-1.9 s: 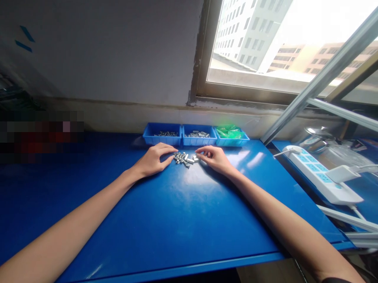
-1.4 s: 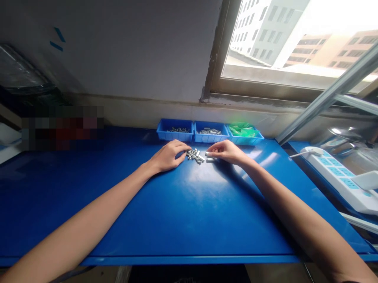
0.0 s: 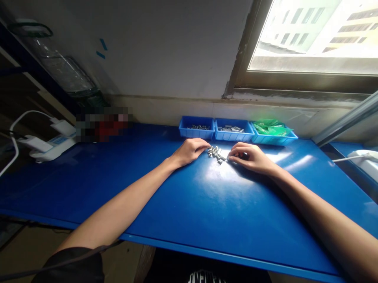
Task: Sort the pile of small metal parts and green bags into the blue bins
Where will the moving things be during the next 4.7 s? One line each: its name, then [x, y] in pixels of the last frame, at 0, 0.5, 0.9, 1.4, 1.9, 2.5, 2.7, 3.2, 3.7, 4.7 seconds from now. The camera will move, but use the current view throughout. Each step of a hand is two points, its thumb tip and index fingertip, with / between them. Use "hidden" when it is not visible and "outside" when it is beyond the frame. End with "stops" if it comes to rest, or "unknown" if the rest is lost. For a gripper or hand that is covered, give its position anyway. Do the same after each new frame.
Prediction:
silver metal sleeve: [229, 158] [234, 147] [234, 143] hidden hidden hidden hidden hidden hidden hidden
silver metal sleeve: hidden hidden hidden hidden [223, 157] [223, 157] [223, 157] [227, 147] [237, 129] hidden
small metal nut: hidden hidden hidden hidden hidden hidden [210, 145] [209, 145] [209, 145] [203, 139]
left hand: [207, 149]/[212, 148] [209, 148]/[209, 149] [210, 147]/[208, 144] [208, 138]/[208, 122] [212, 152]/[216, 149] [210, 144]/[207, 145] [210, 146]/[209, 145] [209, 148]/[210, 147] [210, 147]/[210, 144] [206, 136]/[204, 136]
right hand: [229, 159]/[228, 160] [232, 149]/[234, 149] [234, 144]/[232, 142] [236, 144]/[234, 126] [231, 147]/[228, 144] [226, 153]/[224, 151] [224, 159]/[222, 154] [230, 149]/[229, 147] [242, 142]/[243, 124] [229, 152]/[226, 150]

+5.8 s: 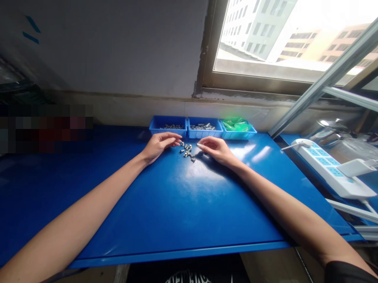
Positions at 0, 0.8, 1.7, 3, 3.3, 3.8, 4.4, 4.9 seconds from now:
small metal nut: hidden hidden hidden [186, 148] [183, 146] [175, 127] hidden hidden
left hand: [179, 139]/[182, 138] [182, 146]/[189, 144] [185, 146]/[183, 146] [187, 153]/[188, 151] [185, 147]/[184, 148] [174, 133]/[175, 126] [184, 150]/[193, 147] [185, 148]/[186, 148]
right hand: [199, 147]/[199, 145] [214, 137]/[216, 125] [202, 148]/[200, 146] [201, 150]/[199, 148] [200, 152]/[197, 151] stops

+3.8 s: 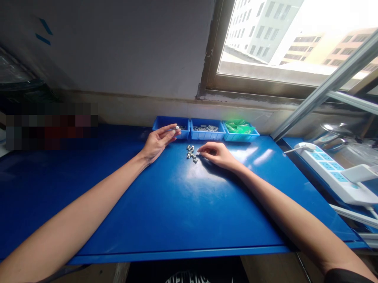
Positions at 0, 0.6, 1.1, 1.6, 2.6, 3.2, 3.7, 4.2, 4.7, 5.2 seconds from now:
small metal nut: hidden hidden hidden hidden hidden hidden [190, 152] [189, 152] [175, 130] hidden
left hand: [177, 133]/[178, 127] [187, 151]/[195, 148] [187, 149]/[188, 149] [182, 138]/[182, 124] [189, 148]/[187, 148] [184, 144]/[192, 140] [187, 153]/[193, 151] [188, 153]/[191, 153] [178, 131]/[175, 128] [183, 150]/[197, 148]

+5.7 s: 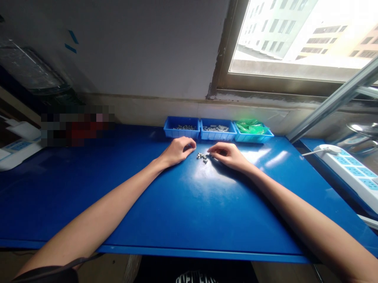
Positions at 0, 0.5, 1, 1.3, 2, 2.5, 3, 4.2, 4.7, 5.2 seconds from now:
small metal nut: [194, 148] [187, 127] hidden hidden hidden hidden hidden hidden hidden hidden
small metal nut: hidden hidden [197, 149] [195, 142] hidden hidden hidden hidden hidden hidden
left hand: [195, 149]/[196, 149] [188, 132]/[186, 126] [197, 148]/[201, 145] [195, 142]/[197, 142] [198, 153]/[200, 153] [196, 143]/[196, 141] [199, 148]/[200, 142] [191, 140]/[191, 121] [200, 158]/[205, 153] [200, 158]/[199, 158]

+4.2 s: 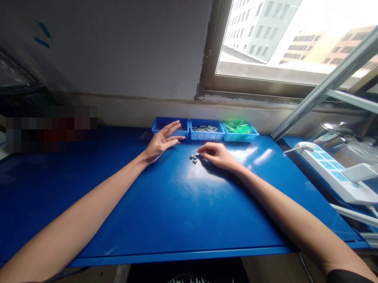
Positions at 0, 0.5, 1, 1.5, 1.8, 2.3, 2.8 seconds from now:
small metal nut: [191, 157] [191, 157] [188, 157] [186, 149] [171, 125] hidden hidden
left hand: [180, 141]/[180, 122] [189, 159]/[194, 154] [189, 159]/[189, 159] [188, 151]/[187, 149] [173, 128]/[169, 122] [187, 144]/[189, 140] [191, 159]/[193, 158]

